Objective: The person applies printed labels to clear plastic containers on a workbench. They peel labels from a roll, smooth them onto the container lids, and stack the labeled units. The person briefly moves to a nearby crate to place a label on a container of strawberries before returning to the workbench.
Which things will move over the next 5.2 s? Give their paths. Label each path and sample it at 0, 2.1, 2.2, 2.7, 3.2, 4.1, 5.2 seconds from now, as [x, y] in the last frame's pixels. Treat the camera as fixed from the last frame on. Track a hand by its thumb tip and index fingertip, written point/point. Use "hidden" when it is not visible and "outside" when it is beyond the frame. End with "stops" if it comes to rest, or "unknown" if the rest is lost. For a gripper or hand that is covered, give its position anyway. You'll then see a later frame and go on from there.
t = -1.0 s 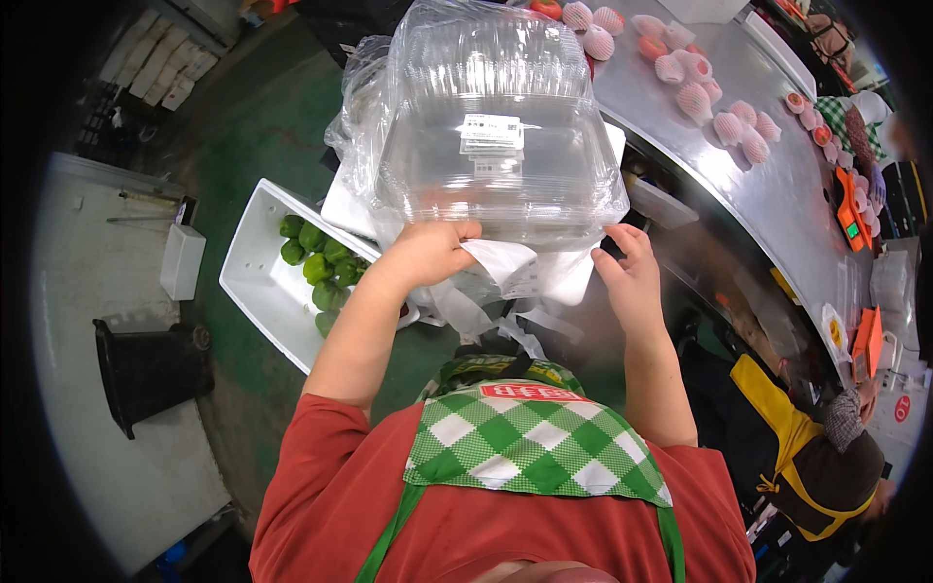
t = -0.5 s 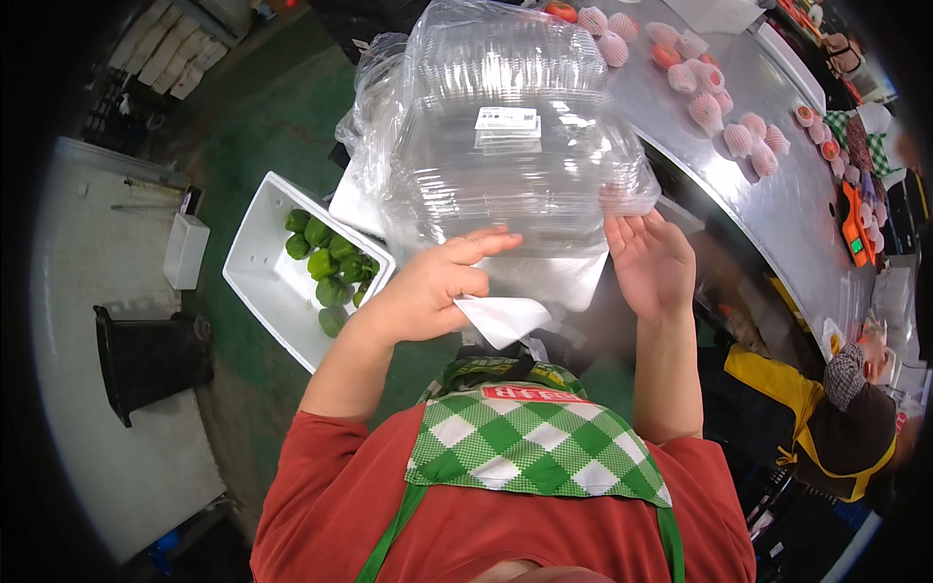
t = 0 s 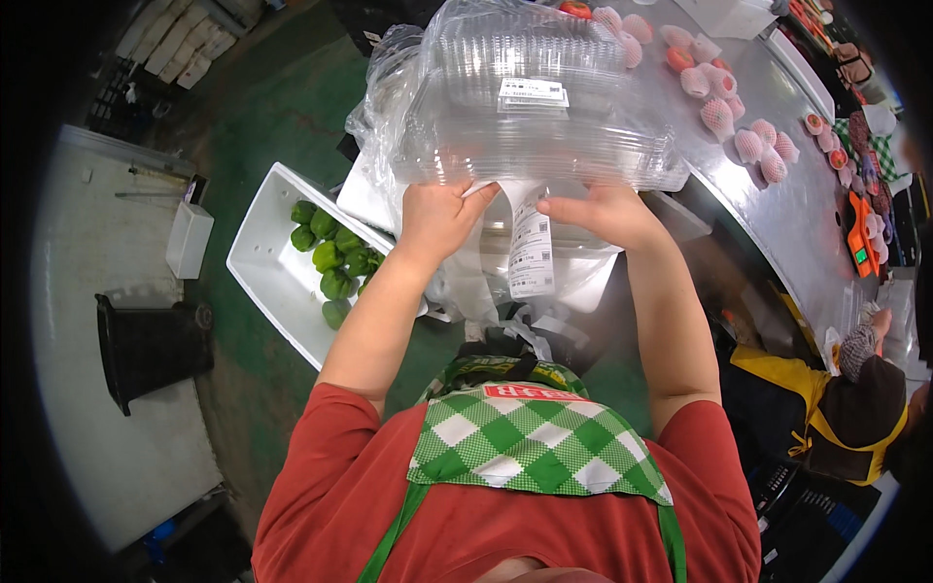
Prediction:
stack of clear plastic clamshell containers: [532, 99] [525, 116] [525, 117] [524, 114] stops
white strip of printed labels: [528, 245] [516, 253] [516, 254] [514, 255] [516, 265] [515, 244] [525, 255]
left hand: [492, 187]/[488, 176] [488, 233]/[478, 218] [490, 232]/[480, 217] [491, 237]/[477, 224] [494, 254]/[480, 243] [520, 206]/[517, 194] [502, 224]/[495, 210]
right hand: [545, 203]/[540, 162] [607, 256]/[620, 227] [619, 251]/[622, 225] [648, 240]/[632, 221] [627, 224]/[614, 197] [531, 204]/[529, 189] [546, 141]/[551, 117]

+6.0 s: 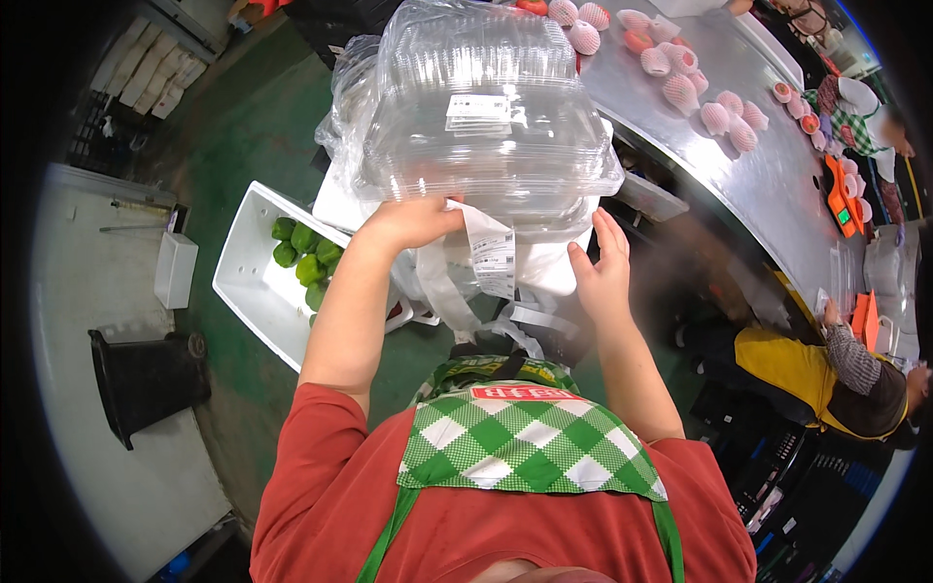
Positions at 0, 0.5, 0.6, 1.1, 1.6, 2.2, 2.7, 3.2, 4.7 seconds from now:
stack of clear plastic clamshell containers: [484, 108] [482, 110] [483, 110] [479, 102] [480, 90] [488, 89] [483, 98] [485, 94] [481, 107]
white strip of printed labels: [491, 251] [490, 256] [492, 257] [494, 256] [483, 245] [504, 239] [510, 241] [495, 260] [496, 252]
left hand: [466, 219]/[450, 206] [470, 233]/[456, 225] [467, 232]/[456, 224] [461, 235]/[459, 231] [452, 203]/[453, 200] [462, 202]/[468, 176] [479, 195]/[485, 183] [446, 231]/[442, 224] [465, 226]/[457, 220]
right hand: [572, 246]/[594, 214] [605, 229]/[593, 215] [612, 225]/[593, 216] [619, 204]/[597, 191] [530, 182]/[516, 148] [498, 199]/[496, 177] [506, 187]/[503, 164] [530, 130]/[528, 118] [589, 228]/[585, 215]

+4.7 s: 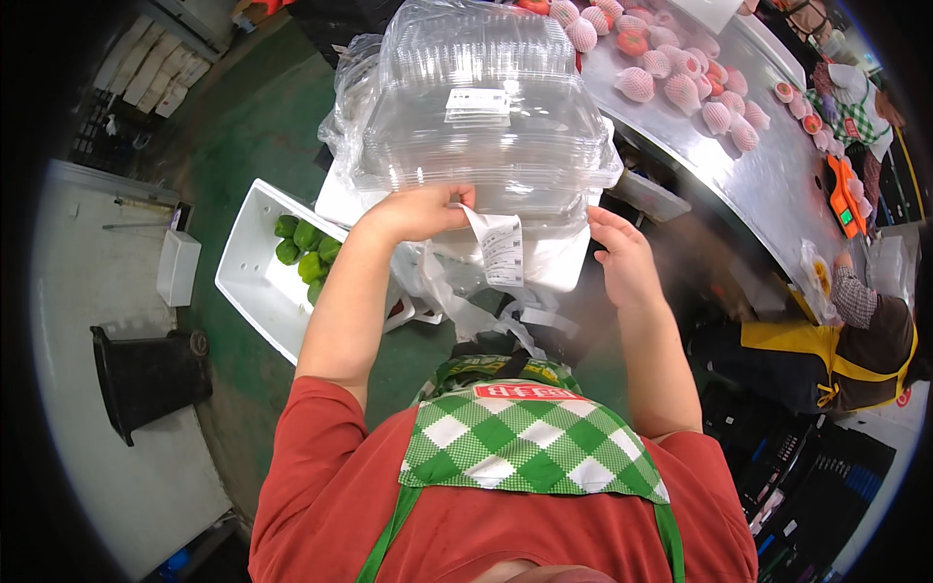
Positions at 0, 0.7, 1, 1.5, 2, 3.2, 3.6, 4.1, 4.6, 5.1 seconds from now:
stack of clear plastic clamshell containers: [484, 102] [480, 104] [479, 100] [483, 87] [570, 111] [859, 165] [789, 218] stops
white strip of printed labels: [499, 246] [498, 281] [499, 268] [506, 270] [489, 304] [499, 245] [502, 243] [528, 234] [485, 255] [474, 270]
white printed label: hidden hidden hidden hidden hidden hidden hidden hidden [477, 258] [541, 171]
left hand: [468, 219]/[459, 214] [469, 279]/[471, 270] [476, 262]/[476, 256] [477, 264]/[478, 258] [494, 258]/[506, 224] [471, 231]/[474, 222] [472, 229]/[471, 222] [497, 216]/[493, 215] [485, 250]/[487, 234] [462, 257]/[461, 246]
right hand: [592, 223]/[588, 210] [600, 196]/[576, 178] [562, 161]/[522, 151] [578, 153]/[566, 129] [748, 178]/[720, 146] [841, 233]/[861, 243] [758, 262]/[769, 252] [590, 250]/[593, 205] [500, 250]/[501, 232] [553, 174]/[552, 170]

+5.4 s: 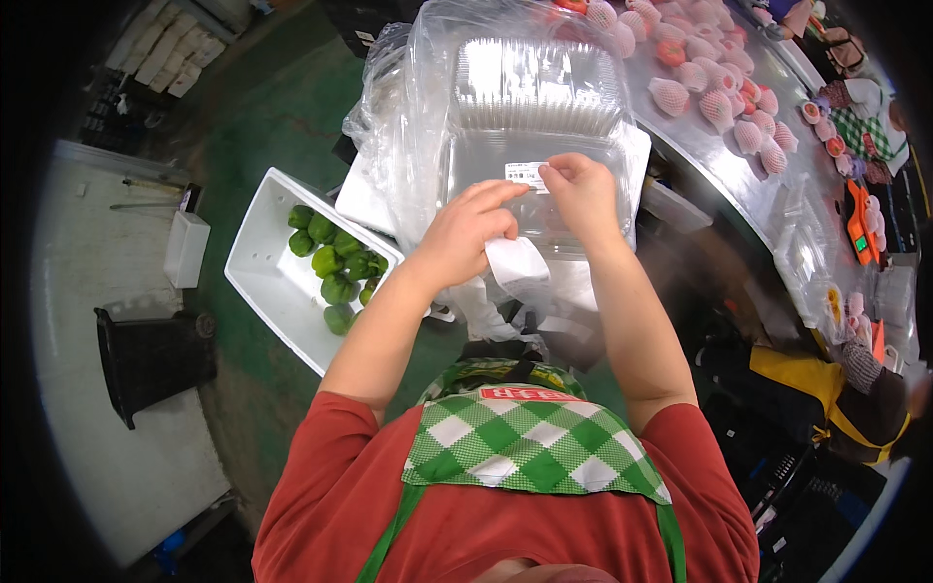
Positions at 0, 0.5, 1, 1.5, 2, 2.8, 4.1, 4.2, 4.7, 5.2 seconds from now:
white strip of printed labels: [518, 267] [472, 271] [480, 300] [483, 300] [559, 275] [573, 265] [531, 285] [529, 282] [528, 304] [528, 298]
white printed label: [528, 178] [530, 180] [548, 186] [544, 173] [548, 148] [544, 150] [545, 168] [542, 166] [549, 168] [547, 155]
clear plastic clamshell container: [535, 137] [535, 137] [554, 151] [552, 147] [553, 128] [546, 130] [552, 143] [549, 143] [553, 142] [553, 136]
clear plastic clamshell container: hidden hidden hidden hidden [555, 184] [555, 184] [557, 169] stops
left hand: [510, 247]/[503, 236] [466, 255]/[455, 249] [481, 292]/[472, 285] [482, 294]/[471, 288] [536, 251]/[539, 245] [537, 259]/[537, 253] [531, 276]/[515, 271] [533, 273]/[517, 268] [531, 302]/[525, 294] [532, 299]/[527, 288]
right hand: [545, 168]/[550, 166] [621, 225]/[640, 205] [631, 254]/[657, 225] [653, 262]/[663, 226] [592, 243]/[592, 195] [584, 200]/[582, 196] [626, 269]/[643, 233] [629, 275]/[649, 235] [654, 255]/[668, 220] [672, 261]/[676, 227]

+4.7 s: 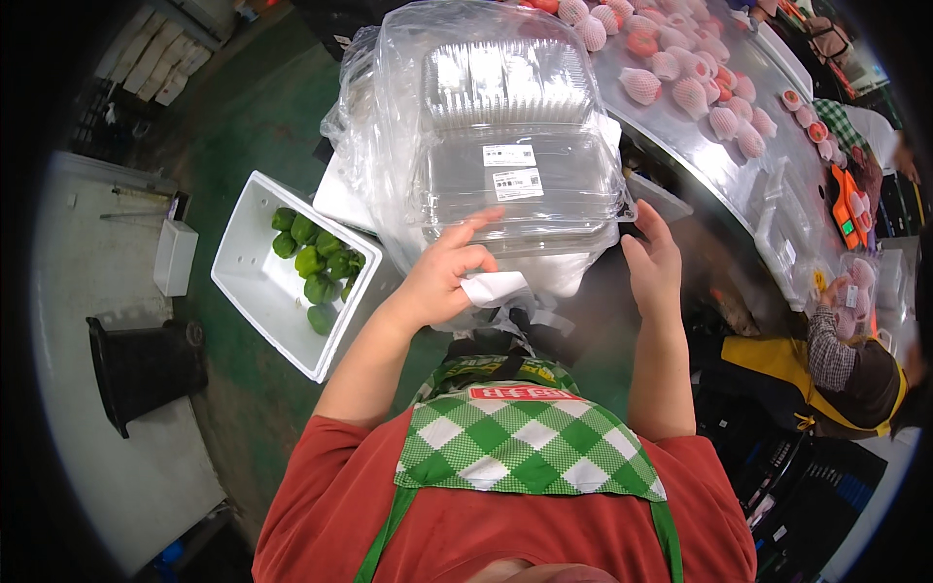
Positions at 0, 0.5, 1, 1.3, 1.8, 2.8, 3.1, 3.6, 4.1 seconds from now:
white strip of printed labels: [494, 289] [493, 281] [517, 249] [520, 248] [514, 251] [521, 256] [515, 259] [513, 260] [528, 291]
white printed label: [509, 154] [506, 142] [509, 132] [511, 126] [510, 124] [509, 130] [507, 133] [507, 137] hidden
clear plastic clamshell container: [515, 131] [513, 125] [515, 111] stops
clear plastic clamshell container: [519, 154] [518, 149] [518, 133] [518, 136] [516, 135] [518, 138] [516, 142] [517, 141] [514, 131]
clear plastic clamshell container: hidden hidden [518, 171] [518, 171] [518, 171] [518, 171] [518, 171] [522, 162] [516, 148]
left hand: [497, 286]/[491, 278] [497, 282]/[491, 271] [500, 226]/[493, 228] [498, 219]/[492, 218] [513, 218]/[516, 201] [491, 238]/[492, 229] [487, 237]/[489, 228] [490, 242]/[486, 233] [527, 281]/[512, 270]
right hand: [623, 238]/[637, 203] [640, 241]/[645, 210] [578, 195]/[568, 159] [526, 219]/[515, 198] [518, 216]/[515, 202] [532, 169]/[535, 162] [598, 219]/[613, 194] [592, 267]/[621, 234] [623, 212]/[627, 194]

